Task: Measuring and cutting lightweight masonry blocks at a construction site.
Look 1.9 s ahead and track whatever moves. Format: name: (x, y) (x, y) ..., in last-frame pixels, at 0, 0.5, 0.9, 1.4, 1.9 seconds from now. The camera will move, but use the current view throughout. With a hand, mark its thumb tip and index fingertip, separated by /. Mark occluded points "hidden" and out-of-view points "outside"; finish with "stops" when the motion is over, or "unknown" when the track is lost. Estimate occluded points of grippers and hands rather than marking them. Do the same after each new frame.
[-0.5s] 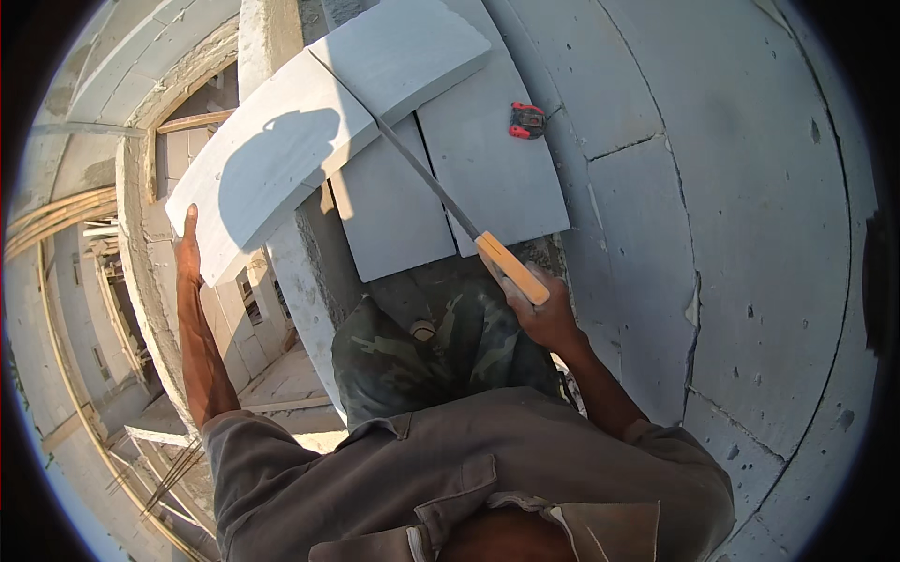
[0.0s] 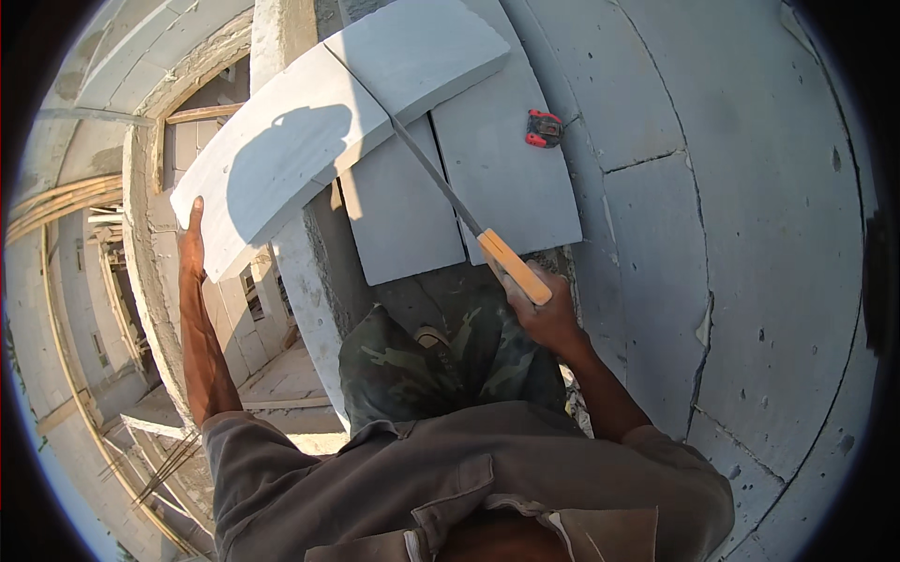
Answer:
hand saw with wooden handle: (456, 204) (394, 142) (400, 151) (491, 239) (506, 255)
left hand: (202, 197)/(192, 209) (216, 203)/(220, 211) (211, 199)/(221, 210) (205, 196)/(220, 205) (204, 197)/(212, 210)
right hand: (508, 280)/(507, 266) (428, 187)/(441, 187) (417, 204)/(433, 185) (571, 345)/(579, 344) (602, 359)/(608, 355)

